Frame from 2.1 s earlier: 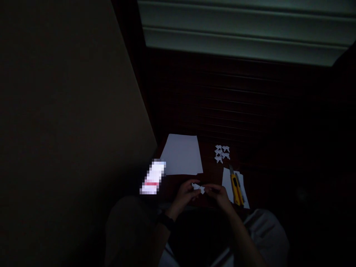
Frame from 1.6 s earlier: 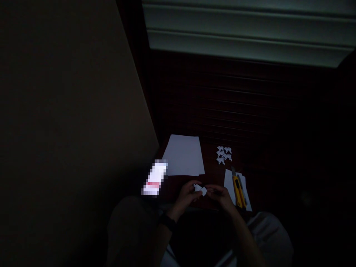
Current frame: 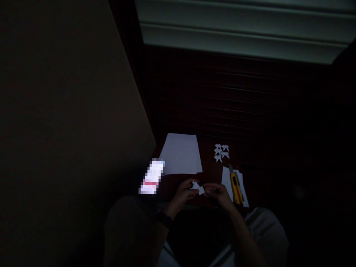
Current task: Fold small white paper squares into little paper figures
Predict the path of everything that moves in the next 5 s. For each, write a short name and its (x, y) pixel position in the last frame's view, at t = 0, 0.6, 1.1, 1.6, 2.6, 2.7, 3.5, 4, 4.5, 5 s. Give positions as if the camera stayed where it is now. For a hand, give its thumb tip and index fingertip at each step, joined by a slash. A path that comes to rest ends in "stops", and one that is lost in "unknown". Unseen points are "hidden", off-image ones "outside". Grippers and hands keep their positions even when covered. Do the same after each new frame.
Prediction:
left hand: (198, 191)/(199, 183) (198, 192)/(199, 183) (199, 190)/(200, 187) (201, 190)/(201, 187) (200, 187)/(201, 190) (200, 187)/(201, 190) (201, 188)/(200, 190) (201, 187)/(201, 190) (200, 188)/(201, 192) (197, 183)/(197, 187)

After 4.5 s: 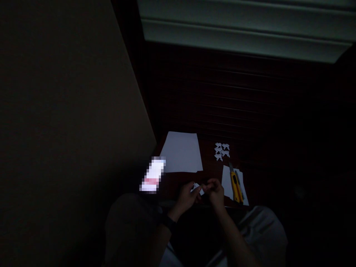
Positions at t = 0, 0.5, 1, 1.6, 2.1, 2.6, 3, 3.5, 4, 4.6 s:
right hand: (205, 185)/(208, 182) (203, 189)/(203, 185) (204, 188)/(204, 185) (205, 189)/(205, 187) (204, 192)/(203, 188) (204, 194)/(204, 193) (205, 193)/(203, 193) (205, 193)/(204, 195) (207, 190)/(207, 188) (207, 193)/(210, 187)

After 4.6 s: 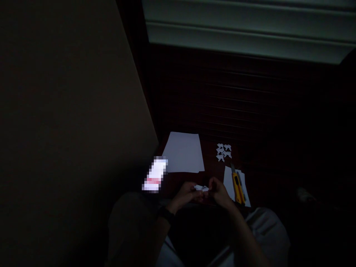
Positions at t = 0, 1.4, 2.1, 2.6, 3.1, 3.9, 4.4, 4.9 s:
left hand: (204, 192)/(205, 192) (204, 190)/(203, 191) (200, 186)/(199, 182) (202, 190)/(201, 185) (203, 194)/(202, 186) (202, 195)/(201, 186) (201, 190)/(200, 185) (202, 190)/(201, 187)
right hand: (208, 193)/(211, 187) (207, 184)/(207, 188) (206, 189)/(202, 180) (205, 189)/(204, 183) (208, 190)/(206, 186) (206, 197)/(204, 185) (206, 194)/(204, 186) (206, 190)/(206, 188)

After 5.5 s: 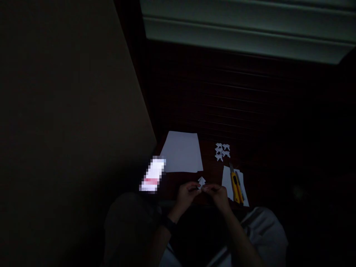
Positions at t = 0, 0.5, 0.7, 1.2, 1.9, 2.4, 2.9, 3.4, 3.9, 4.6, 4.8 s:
small white folded paper figure: (201, 183) (201, 189) stops

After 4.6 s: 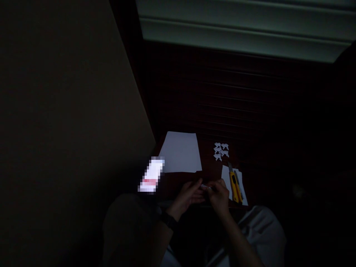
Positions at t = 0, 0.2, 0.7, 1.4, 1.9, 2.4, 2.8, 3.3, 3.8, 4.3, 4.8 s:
small white folded paper figure: (203, 187) (201, 187) (198, 180) (205, 180) (203, 183) stops
left hand: (199, 182)/(203, 185) (198, 182)/(200, 181) (198, 181)/(195, 176) (202, 186)/(202, 184) (200, 186)/(199, 184) (198, 186)/(198, 184) (199, 186)/(199, 185) (198, 186)/(199, 184) (201, 187)/(201, 185) (201, 187)/(200, 186) (203, 184)/(204, 189)

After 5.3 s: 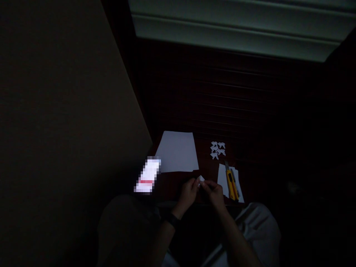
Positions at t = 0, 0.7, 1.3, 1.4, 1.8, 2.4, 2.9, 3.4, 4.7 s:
left hand: (199, 181)/(201, 187) (200, 184)/(203, 188) (199, 182)/(200, 190) (198, 182)/(201, 189) (205, 190)/(204, 191) (202, 187)/(200, 193) (202, 187)/(202, 191) (202, 184)/(202, 189) (203, 194)/(207, 183)
right hand: (204, 183)/(201, 183) (205, 182)/(203, 184) (203, 182)/(202, 186) (203, 182)/(203, 185) (205, 185)/(208, 188) (205, 186)/(206, 191) (206, 185)/(206, 189) (207, 182)/(206, 183) (237, 184)/(235, 176)

